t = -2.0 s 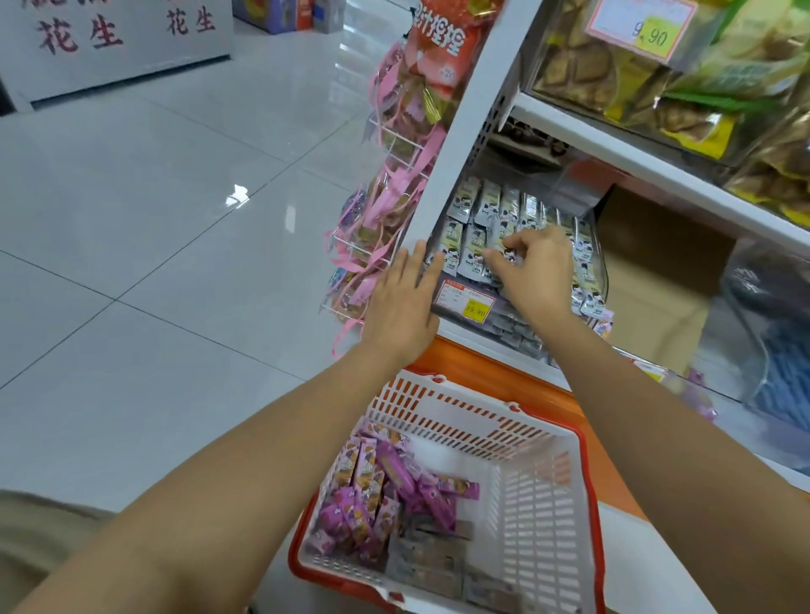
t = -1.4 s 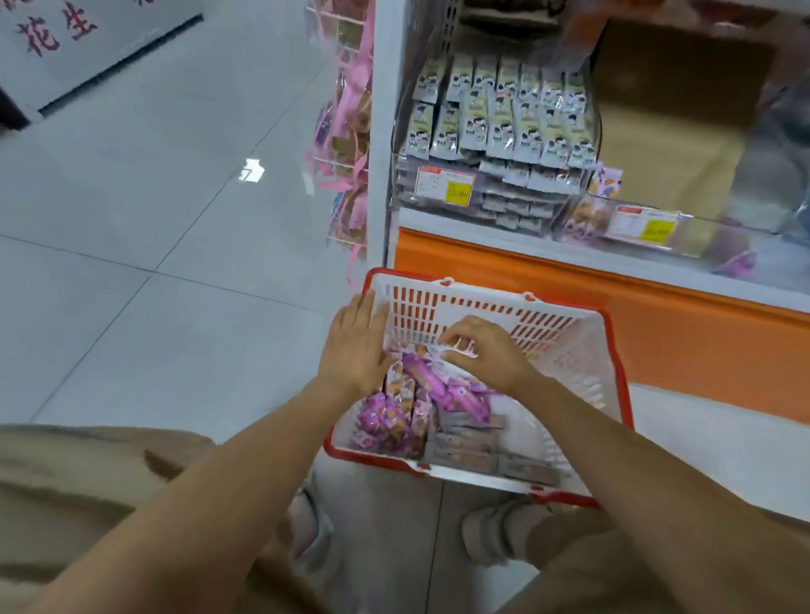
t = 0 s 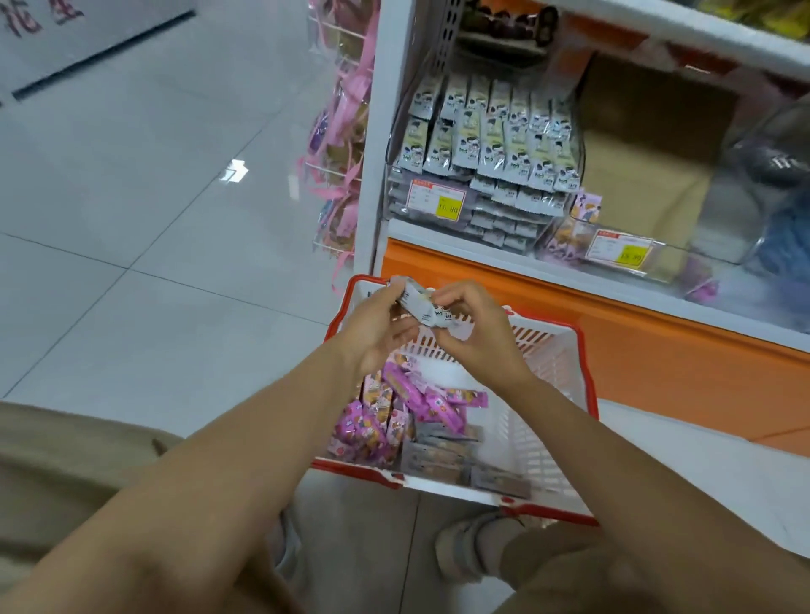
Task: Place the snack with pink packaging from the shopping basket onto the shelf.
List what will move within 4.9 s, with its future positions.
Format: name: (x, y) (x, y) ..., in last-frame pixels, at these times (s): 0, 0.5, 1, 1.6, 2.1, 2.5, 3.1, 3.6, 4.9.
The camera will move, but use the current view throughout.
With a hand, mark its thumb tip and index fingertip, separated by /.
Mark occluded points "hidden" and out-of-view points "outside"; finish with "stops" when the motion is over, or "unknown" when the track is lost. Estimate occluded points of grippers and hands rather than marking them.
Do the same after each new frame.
white cow-print snack packet: (424, 306) (436, 228) (442, 141) stops
white cow-print snack packet: hidden hidden hidden hidden hidden hidden (412, 433) (399, 318) (417, 143)
left hand: (401, 279)/(421, 290) (421, 203)/(429, 206) (403, 202)/(405, 136) (390, 226)/(395, 170) (357, 360)/(350, 317) (340, 385)/(330, 334) (339, 382)/(330, 328) (367, 299)/(385, 314) (388, 202)/(374, 141)
right hand: (436, 328)/(437, 304) (452, 248)/(453, 231) (450, 121)/(451, 118) (437, 150)/(436, 136) (418, 402)/(415, 399) (414, 450)/(418, 455) (414, 432)/(412, 424) (416, 331)/(420, 314) (408, 122)/(424, 116)

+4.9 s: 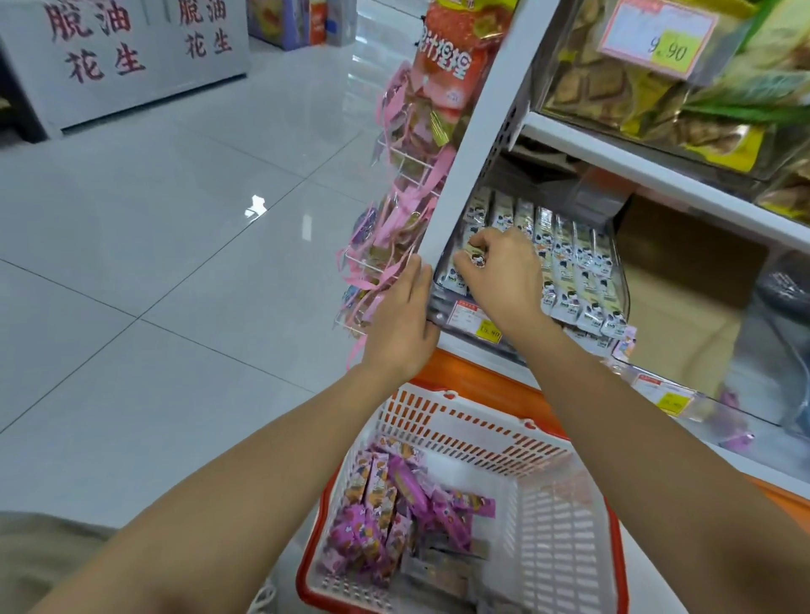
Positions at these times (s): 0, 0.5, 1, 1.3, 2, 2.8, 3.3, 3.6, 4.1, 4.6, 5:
white cow-print snack packet: hidden hidden hidden (414, 564) (444, 488) (565, 376) (618, 253) (606, 241) (621, 244) (619, 252) (619, 252)
left hand: (431, 317)/(425, 258) (407, 400)/(404, 354) (360, 494)/(355, 435) (347, 496)/(348, 437) (383, 471)/(378, 433) (558, 342)/(549, 356) (551, 298)/(545, 260) (543, 297)/(541, 262) (539, 311)/(540, 269) (431, 446)/(426, 411) (383, 468)/(377, 422)
right hand: (461, 246)/(476, 239) (467, 376)/(464, 362) (427, 555)/(427, 545) (420, 575)/(414, 552) (452, 491)/(455, 446) (587, 403)/(594, 388) (630, 252)/(635, 248) (608, 234)/(619, 233) (622, 256)/(631, 243) (482, 466)/(481, 458) (442, 552)/(439, 545)

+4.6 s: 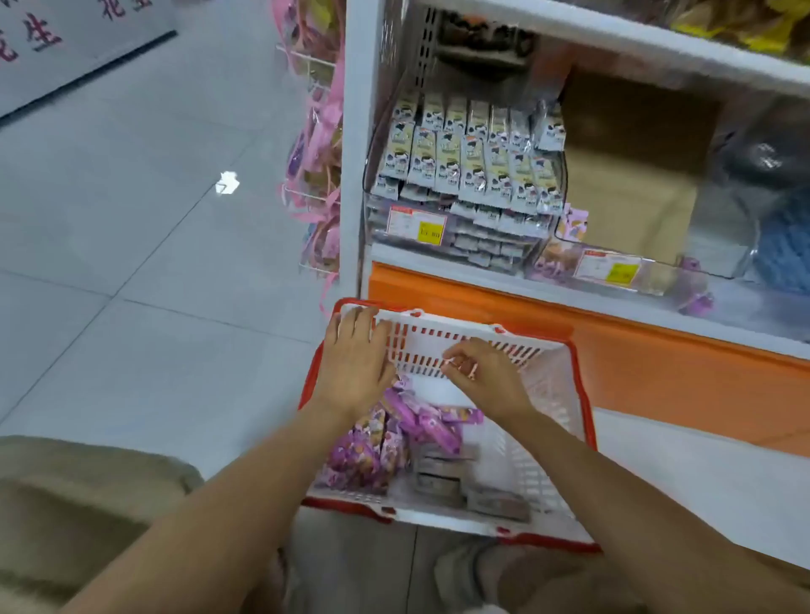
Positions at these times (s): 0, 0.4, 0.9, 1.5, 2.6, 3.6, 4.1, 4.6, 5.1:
white cow-print snack packet: hidden hidden hidden (435, 460) (463, 351) (481, 217) (535, 114) (529, 116) (529, 127)
left hand: (390, 355)/(384, 325) (358, 388)/(347, 348) (353, 385)/(342, 347) (346, 384)/(335, 345) (429, 342)/(428, 327) (480, 214)/(474, 237) (454, 184)/(451, 139) (442, 190)/(440, 148) (404, 265)/(413, 233)
right hand: (446, 367)/(445, 360) (430, 456)/(427, 452) (435, 463)/(437, 457) (440, 464)/(438, 447) (472, 332)/(453, 336) (496, 247)/(500, 217) (536, 104)/(545, 92) (520, 113)/(534, 108) (474, 256)/(461, 244)

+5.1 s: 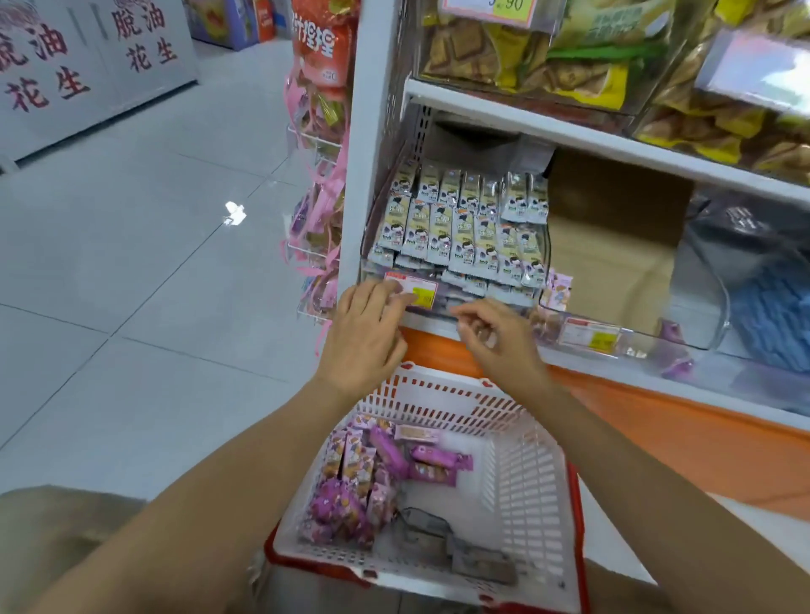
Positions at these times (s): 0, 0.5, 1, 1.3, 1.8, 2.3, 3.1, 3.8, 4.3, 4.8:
white cow-print snack packet: hidden hidden hidden (409, 512) (409, 458) (431, 411) (498, 192) (493, 187) (493, 196) (493, 196)
left hand: (396, 330)/(405, 299) (336, 442)/(322, 397) (323, 452)/(316, 403) (325, 449)/(318, 402) (364, 434)/(364, 408) (426, 424)/(429, 425) (431, 264)/(431, 222) (421, 254)/(421, 217) (364, 324)/(358, 296) (332, 434)/(314, 389)
right hand: (462, 323)/(449, 311) (417, 512)/(411, 498) (411, 532)/(408, 516) (426, 525)/(410, 517) (419, 465)/(417, 456) (441, 406)/(460, 375) (506, 206)/(510, 194) (490, 188)/(492, 183) (416, 351)/(405, 343) (403, 524)/(395, 519)

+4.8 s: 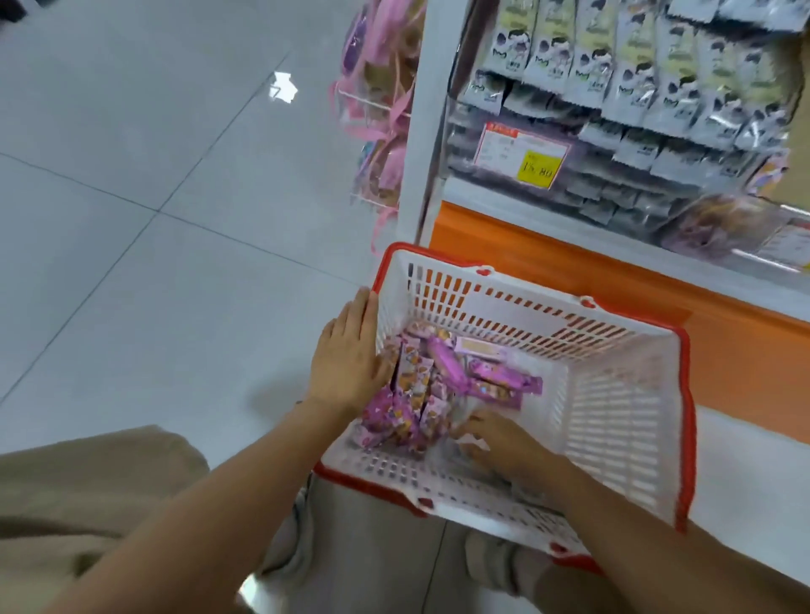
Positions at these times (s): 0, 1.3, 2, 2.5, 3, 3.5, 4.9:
white cow-print snack packet: (463, 453) (465, 317) (510, 296) (653, 94) outside outside hidden
left hand: (389, 346)/(370, 291) (459, 350)/(458, 341) (492, 312)/(510, 288) (553, 136)/(568, 53) (561, 103)/(566, 33) (544, 116)/(563, 31) (375, 350)/(368, 305)
right hand: (462, 445)/(452, 437) (482, 333)/(485, 320) (545, 355)/(556, 326) (709, 140)/(736, 93) outside outside (440, 414)/(445, 392)

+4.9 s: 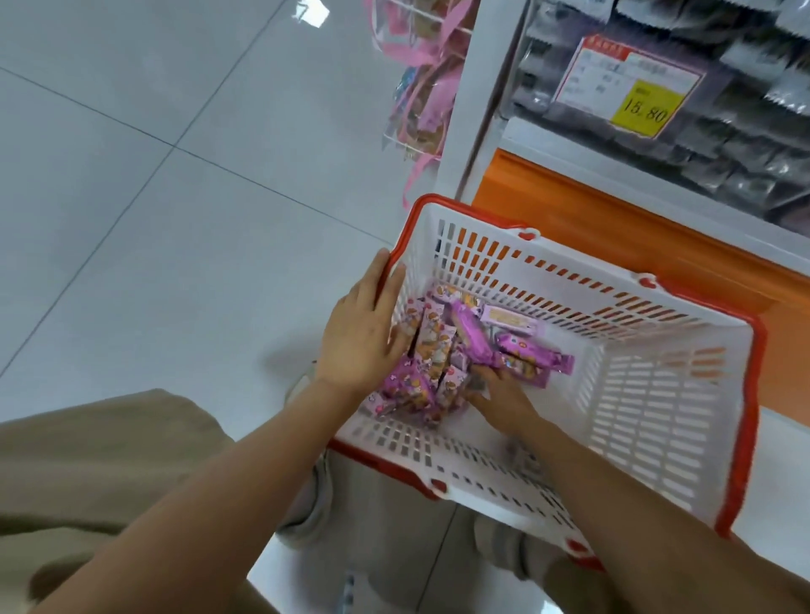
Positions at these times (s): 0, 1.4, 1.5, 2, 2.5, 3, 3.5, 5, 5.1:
white cow-print snack packet: (473, 385) (554, 338) (565, 341) (592, 321) outside outside outside hidden hidden
white cow-print snack packet: (546, 458) (546, 458) (546, 458) (546, 458) (546, 458) (546, 458) hidden (518, 467) (517, 467)
left hand: (402, 322)/(397, 271) (533, 313)/(529, 275) (552, 309)/(551, 285) (608, 265)/(575, 277) outside outside outside (511, 307)/(539, 242) (512, 306)/(540, 242)
right hand: (464, 389)/(471, 365) (583, 354)/(546, 338) (598, 350)/(556, 343) (632, 369)/(613, 338) outside outside outside (524, 468)/(524, 459) (528, 469)/(525, 458)

